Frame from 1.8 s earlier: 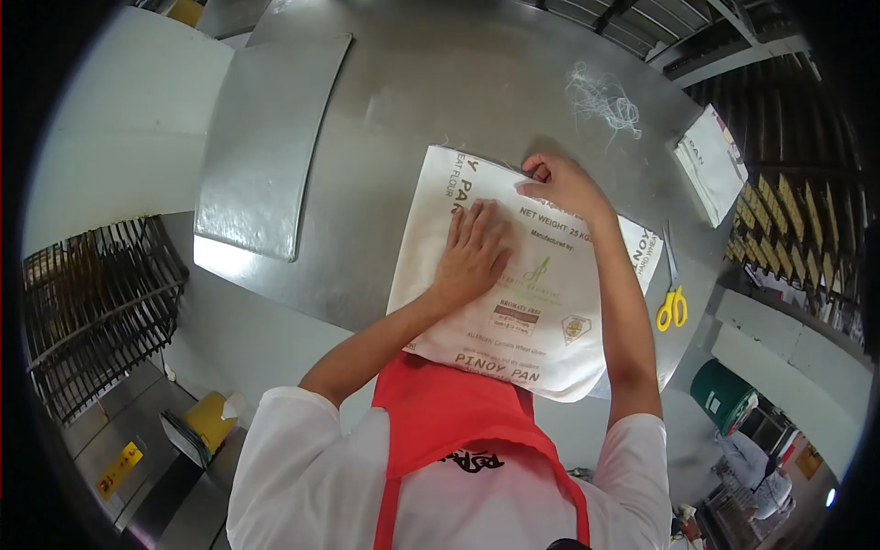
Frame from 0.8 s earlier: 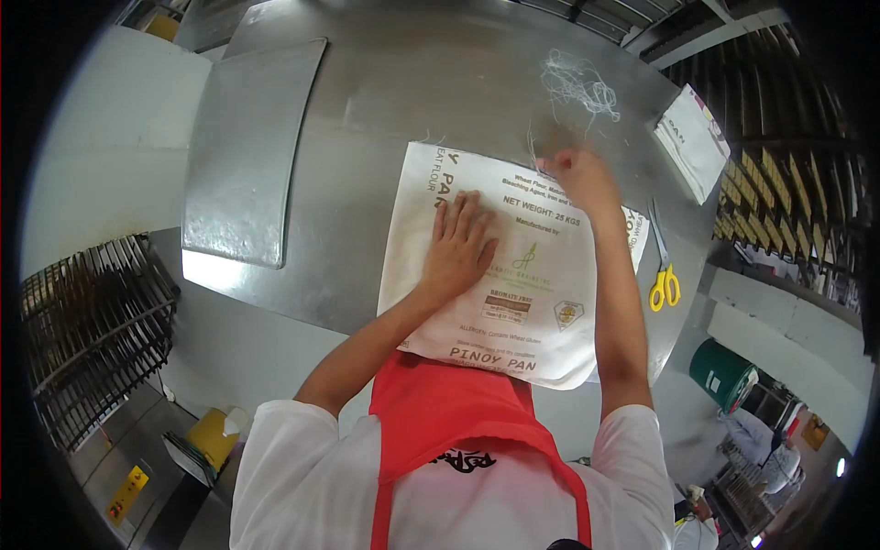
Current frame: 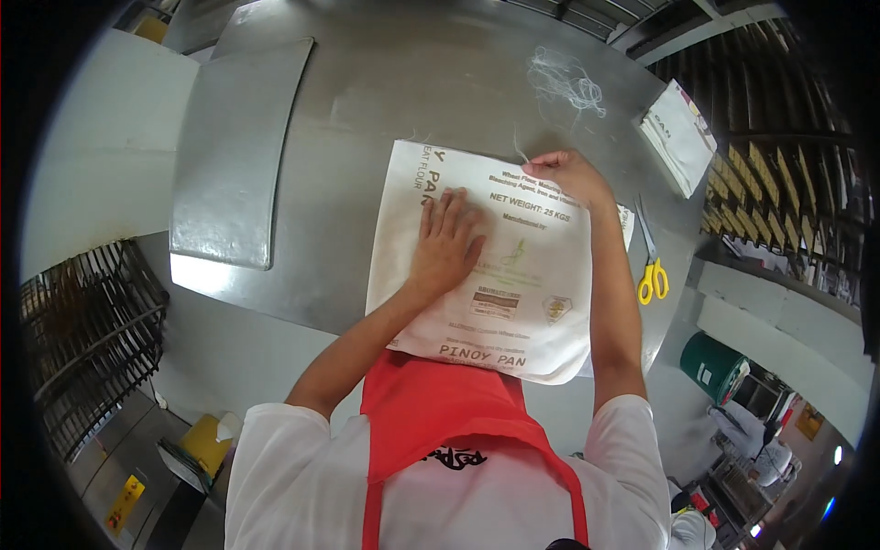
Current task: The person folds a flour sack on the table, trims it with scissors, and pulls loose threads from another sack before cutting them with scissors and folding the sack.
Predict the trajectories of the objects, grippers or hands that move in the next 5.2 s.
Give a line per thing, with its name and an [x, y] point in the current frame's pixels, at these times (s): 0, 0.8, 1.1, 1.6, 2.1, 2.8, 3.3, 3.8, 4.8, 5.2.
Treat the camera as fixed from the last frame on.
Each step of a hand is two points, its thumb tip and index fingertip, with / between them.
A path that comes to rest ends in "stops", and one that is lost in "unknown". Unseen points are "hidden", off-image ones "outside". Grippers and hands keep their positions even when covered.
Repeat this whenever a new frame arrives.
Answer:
white Pinoy Pan flour sack: [492, 261] [511, 274] [515, 280] [516, 280] [518, 280] [535, 281] [532, 280] [497, 260] [513, 267] [506, 264]
white thread strand: [521, 154] [628, 173] [617, 173] [614, 176] [620, 172] [647, 179] [664, 190] [661, 191] [643, 182] [628, 181]
right hand: [525, 171]/[531, 170] [659, 138]/[650, 135] [606, 194]/[618, 201] [590, 206]/[597, 203] [628, 181]/[619, 180] [646, 185]/[638, 188] [666, 191]/[658, 194] [663, 194]/[658, 198] [653, 188]/[648, 189] [669, 267]/[672, 265]

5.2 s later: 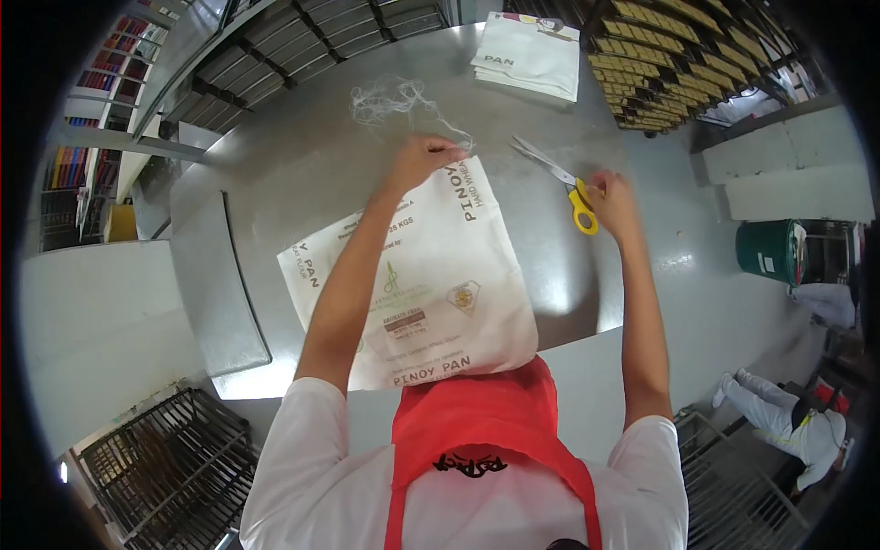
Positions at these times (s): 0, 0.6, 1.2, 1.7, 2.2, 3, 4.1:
yellow-handled scissors: [569, 183] [591, 228] [527, 194] [455, 184] [430, 225] [539, 281] [445, 280]
white thread strand: [462, 140] [452, 145] [450, 145] [464, 145] [489, 152] [357, 74] hidden
left hand: [463, 154]/[458, 150] [448, 150]/[440, 154] [454, 146]/[446, 145] [468, 150]/[462, 147] [483, 152]/[486, 149] [344, 75]/[335, 70] [403, 185]/[401, 186]
right hand: [585, 183]/[591, 179] [604, 228]/[601, 221] [599, 196]/[592, 176] [557, 181]/[556, 163] [534, 197]/[544, 182] [600, 280]/[612, 267] [499, 291]/[506, 297]

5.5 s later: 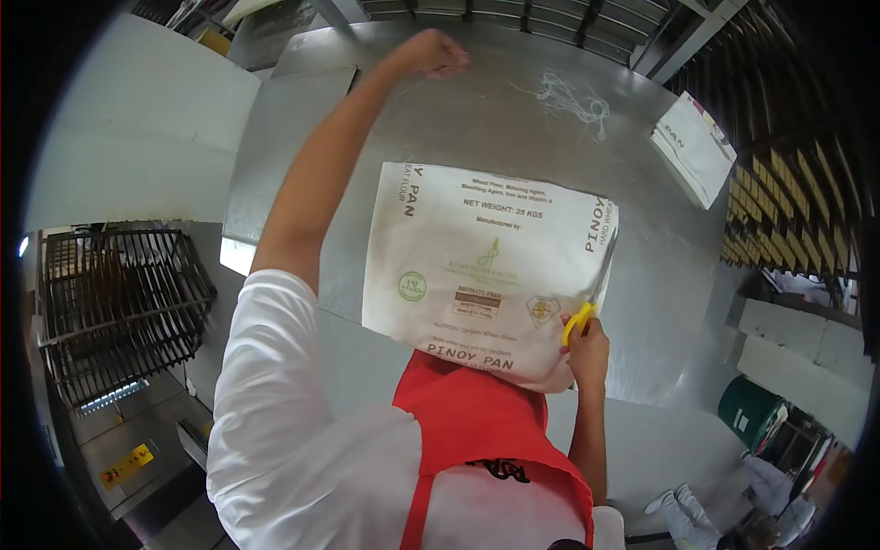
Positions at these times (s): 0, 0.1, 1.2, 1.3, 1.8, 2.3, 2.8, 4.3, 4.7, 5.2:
white Pinoy Pan flour sack: [487, 269] [487, 269] [486, 271] [484, 271] [483, 269] [483, 269] [483, 269] [469, 264] stops
yellow-handled scissors: [593, 297] [593, 296] [604, 282] [598, 280] [546, 292] stops
white thread strand: hidden hidden hidden hidden hidden hidden hidden hidden [401, 159] [452, 147]
left hand: [464, 62]/[466, 60] [509, 82]/[509, 83] [405, 171]/[387, 172] [406, 166]/[394, 166] [405, 156]/[406, 157] [433, 76]/[434, 79] [376, 161]/[371, 159] [409, 231]/[403, 213] stops
right hand: [575, 323]/[577, 327] [576, 322]/[577, 327] [595, 318]/[607, 309] [586, 317]/[599, 305] [549, 331]/[565, 314] [548, 331]/[564, 315] [556, 302]/[558, 292] [391, 168]/[397, 165] [393, 153]/[396, 153] [444, 128]/[462, 120]

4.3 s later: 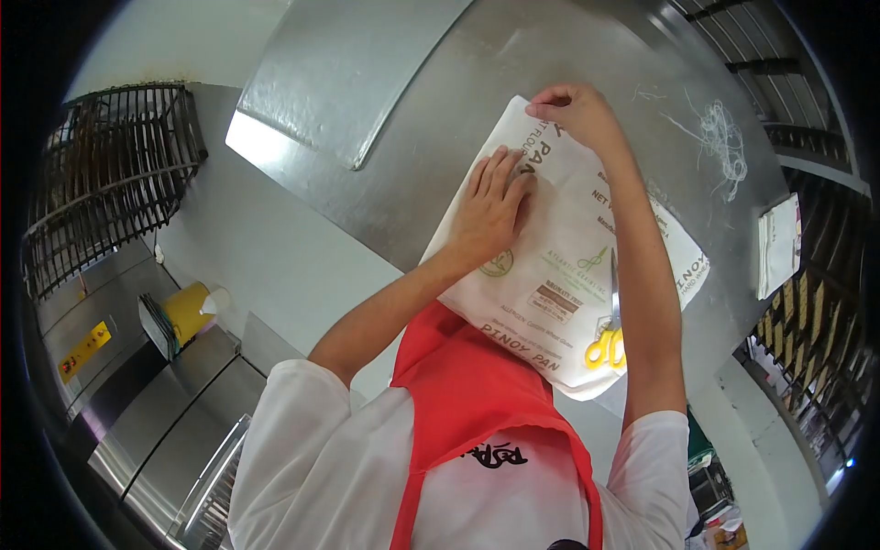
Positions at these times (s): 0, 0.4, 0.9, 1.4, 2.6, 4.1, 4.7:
white Pinoy Pan flour sack: [561, 254] [560, 255] [560, 257] [568, 262] [577, 270] [574, 269] [580, 276]
white thread strand: hidden [549, 107] [610, 125] [601, 136] [695, 193] [784, 304] [803, 189]
left hand: [526, 200]/[530, 178] [527, 199]/[531, 180] [527, 198]/[533, 178] [531, 199]/[534, 179] [537, 202]/[542, 183] [657, 217]/[654, 207] [573, 204]/[580, 171]
right hand: [531, 111]/[536, 109] [544, 96]/[543, 94] [617, 103]/[631, 101] [596, 162]/[610, 159] [731, 175]/[725, 168] [823, 313]/[824, 305] [852, 186]/[846, 174]

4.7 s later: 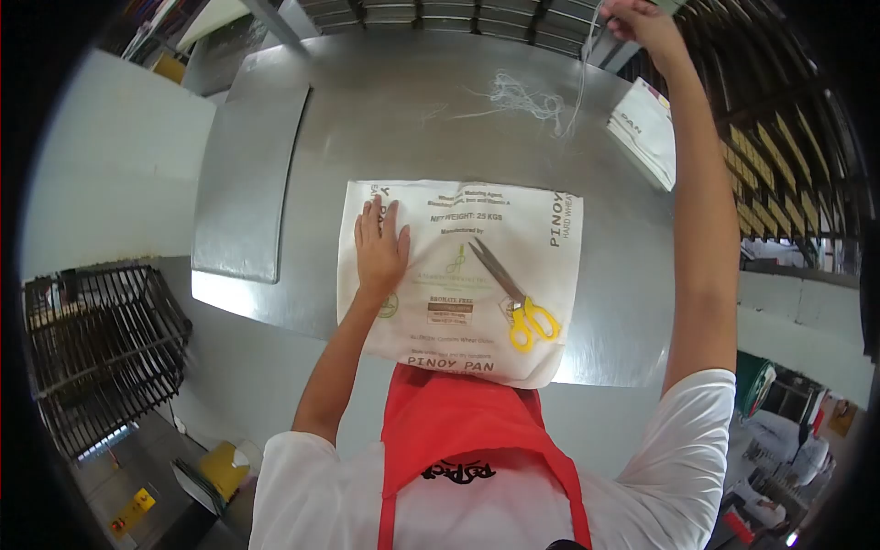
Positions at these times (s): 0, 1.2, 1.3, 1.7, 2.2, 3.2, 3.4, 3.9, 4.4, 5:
white thread strand: hidden hidden hidden hidden hidden [390, 151] [445, 154] [591, 135] [627, 161] [615, 169]
left hand: [405, 229]/[394, 203] [368, 191]/[364, 184] [366, 189]/[362, 186] [344, 196]/[337, 189] [342, 201]/[337, 197] [388, 237]/[382, 222] [388, 238]/[383, 222] [389, 237]/[384, 222] [419, 221]/[415, 204] [577, 193]/[569, 187]
right hand: [614, 5]/[607, 5] [502, 185]/[499, 175] [480, 182]/[481, 174] [456, 188]/[458, 185] [395, 190]/[398, 171] [394, 148]/[393, 148] [429, 118]/[425, 118] [625, 59]/[623, 51] [714, 92]/[707, 87] [700, 118]/[711, 127]

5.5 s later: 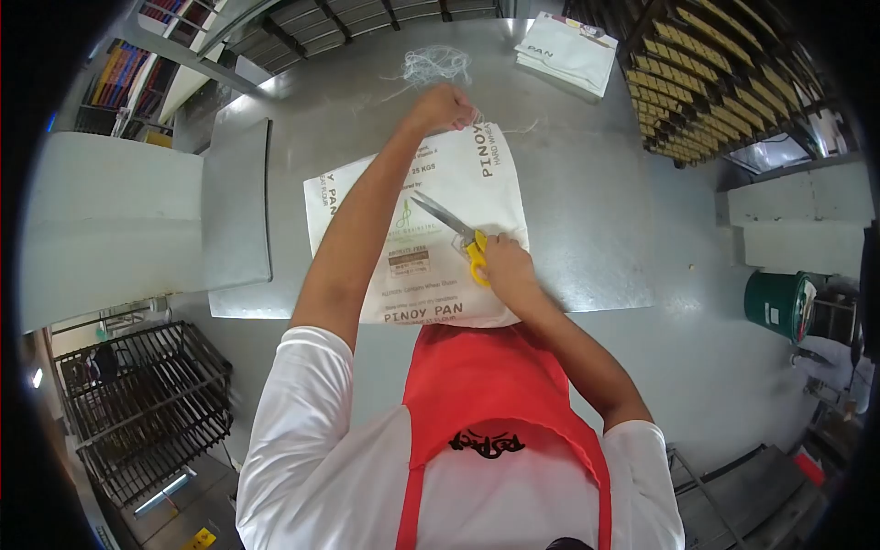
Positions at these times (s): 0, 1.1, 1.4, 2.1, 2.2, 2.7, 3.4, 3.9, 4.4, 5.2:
yellow-handled scissors: [465, 234] [531, 144] [512, 134] [501, 136] [499, 139] [563, 191] [585, 224] [579, 229] [572, 234] [572, 234]
white thread strand: [495, 124] [484, 102] [492, 103] [499, 106] [502, 102] [435, 26] hidden hidden hidden hidden
left hand: [474, 113]/[469, 114] [476, 88]/[471, 94] [484, 95]/[479, 99] [490, 96]/[491, 102] [497, 84]/[497, 92] outside [354, 115]/[349, 100] [309, 194]/[303, 185] [313, 186]/[305, 183] [306, 184]/[296, 180]
right hand: [478, 264]/[491, 253] [546, 180]/[556, 168] [528, 164]/[545, 159] [518, 159]/[536, 154] [513, 161]/[536, 157] [568, 225]/[584, 225] [594, 254]/[603, 245] [447, 148]/[438, 125] [466, 145]/[470, 132] [472, 140]/[471, 131]

